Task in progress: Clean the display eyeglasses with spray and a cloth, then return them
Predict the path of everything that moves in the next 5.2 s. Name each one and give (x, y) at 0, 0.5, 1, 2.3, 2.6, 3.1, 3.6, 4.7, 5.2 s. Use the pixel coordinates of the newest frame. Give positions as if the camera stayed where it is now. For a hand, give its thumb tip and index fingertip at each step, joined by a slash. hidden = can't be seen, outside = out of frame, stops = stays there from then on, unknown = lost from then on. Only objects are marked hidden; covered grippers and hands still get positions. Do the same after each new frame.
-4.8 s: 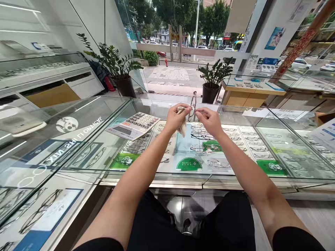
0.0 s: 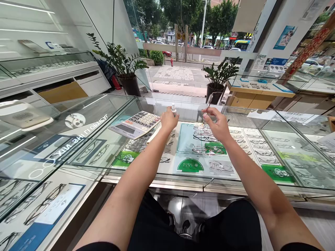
thin metal-frame eyeglasses: (207, 109) (207, 108) (198, 116) (203, 113) (207, 108) stops
beige cleaning cloth: (155, 135) (155, 135) (155, 135) (155, 135) (155, 135) (155, 135) (155, 135) (167, 130) (193, 123)
small spray bottle: (174, 111) (187, 109) (184, 114) (193, 120) (189, 110) (175, 110) stops
left hand: (177, 115)/(172, 109) (189, 109)/(189, 109) (182, 96)/(185, 118) (200, 115)/(192, 126) (192, 109)/(190, 115) (176, 114)/(175, 114) (165, 100)/(167, 99) (167, 114)/(166, 118) (189, 104)/(185, 112)
right hand: (203, 114)/(202, 113) (203, 114)/(202, 113) (198, 121)/(194, 122) (203, 115)/(199, 115) (205, 112)/(202, 113) stops

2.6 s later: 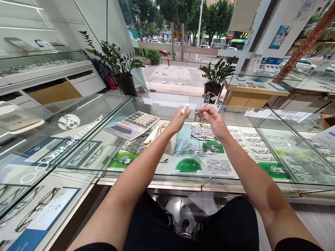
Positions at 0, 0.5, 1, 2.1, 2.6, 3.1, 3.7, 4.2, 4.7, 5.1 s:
beige cleaning cloth: (159, 133) (159, 133) (159, 133) (163, 131) (186, 123) (196, 124) (203, 127) stops
small spray bottle: (185, 110) (172, 110) stops
left hand: (189, 109)/(187, 115) (173, 114)/(173, 114) (161, 99)/(163, 98) (164, 114)/(163, 118) (185, 104)/(181, 112) (191, 104)/(184, 110) (199, 109)/(195, 117) (204, 115)/(202, 122) (208, 122)/(204, 123) (209, 119)/(205, 121)

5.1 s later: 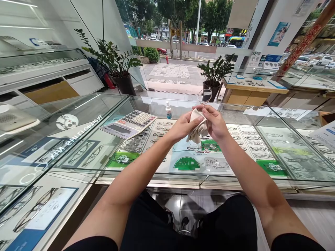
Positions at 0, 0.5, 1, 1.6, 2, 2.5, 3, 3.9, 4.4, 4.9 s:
beige cleaning cloth: (197, 125) (200, 125) (195, 126) (200, 124) (198, 126) (200, 123) (201, 123) (197, 125) (198, 121) (175, 124)
left hand: (205, 117)/(202, 119) (206, 120)/(207, 110) (202, 112)/(200, 116) (205, 118)/(203, 122) (205, 114)/(201, 117) (207, 120)/(204, 119) (204, 112)/(200, 120) (208, 120)/(201, 119) (200, 110)/(195, 120) (178, 108)/(178, 113)
right hand: (202, 109)/(198, 109) (203, 109)/(201, 110) (201, 109)/(196, 111) (203, 108)/(202, 111) (200, 110)/(200, 113) (203, 107)/(203, 112) (202, 110)/(204, 114) (201, 110)/(201, 114) (207, 107)/(208, 108) (216, 102)/(216, 104)

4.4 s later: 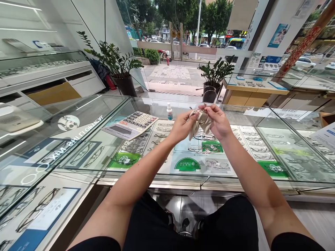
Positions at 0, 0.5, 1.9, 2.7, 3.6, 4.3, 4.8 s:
thin metal-frame eyeglasses: (206, 104) (211, 104) (198, 112) (195, 105) (199, 110) (202, 109) (202, 108)
beige cleaning cloth: (199, 122) (177, 125) (156, 134) stops
left hand: (201, 111)/(196, 121) (179, 109)/(180, 114) (200, 117)/(192, 103) (191, 107)/(180, 99) (196, 116)/(189, 100) (183, 105)/(168, 88) (175, 115)/(171, 110)
right hand: (208, 108)/(209, 109) (217, 103)/(217, 106) (206, 112)/(203, 114) (206, 111)/(210, 101) (209, 110)/(205, 108) (204, 111)/(204, 114) (204, 111)/(203, 113)

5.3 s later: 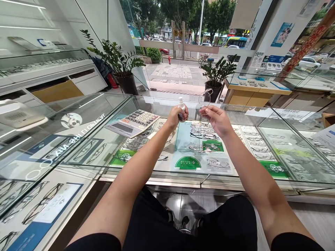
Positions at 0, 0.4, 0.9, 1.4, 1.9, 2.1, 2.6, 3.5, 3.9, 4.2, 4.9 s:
thin metal-frame eyeglasses: (203, 106) (198, 110) (193, 115) (201, 109) (201, 108) stops
beige cleaning cloth: (160, 132) (160, 132) (160, 132) (160, 132) (160, 132) (160, 132) (160, 132) (169, 133) (169, 135) (175, 129) (187, 122)
small spray bottle: (182, 108) (182, 112) (179, 113) (188, 119) (184, 110) (170, 101) (169, 109) stops
left hand: (187, 106)/(184, 112) (179, 97)/(184, 118) (187, 103)/(181, 119) (202, 115)/(185, 124) (190, 104)/(185, 117) (175, 102)/(174, 103) (170, 113)/(169, 109) (180, 124)/(179, 121) (176, 126)/(174, 125) (176, 112)/(175, 113) (186, 97)/(182, 106)
right hand: (205, 110)/(203, 111) (198, 114)/(196, 115) (190, 120)/(189, 121) (200, 111)/(199, 112) (201, 110)/(199, 111) stops

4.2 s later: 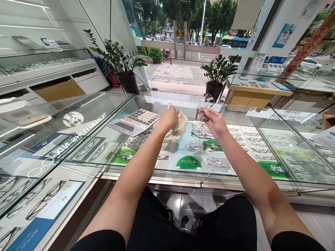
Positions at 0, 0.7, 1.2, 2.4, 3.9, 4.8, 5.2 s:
thin metal-frame eyeglasses: (203, 108) (204, 107) (204, 107) (205, 106) (205, 104) (199, 105) (196, 109)
beige cleaning cloth: (177, 128) (188, 120) (193, 121) (198, 124) (202, 121) (190, 117) (190, 116)
left hand: (177, 111)/(176, 112) (188, 96)/(184, 106) (193, 100)/(187, 109) (206, 112)/(200, 114) (207, 112)/(205, 119) (190, 93)/(198, 102) (192, 95)/(199, 102)
right hand: (203, 110)/(202, 111) (204, 109)/(202, 110) (203, 110)/(202, 110) (205, 110)/(202, 111) (206, 107)/(202, 109) (199, 114)/(197, 117) (195, 117)/(194, 121)

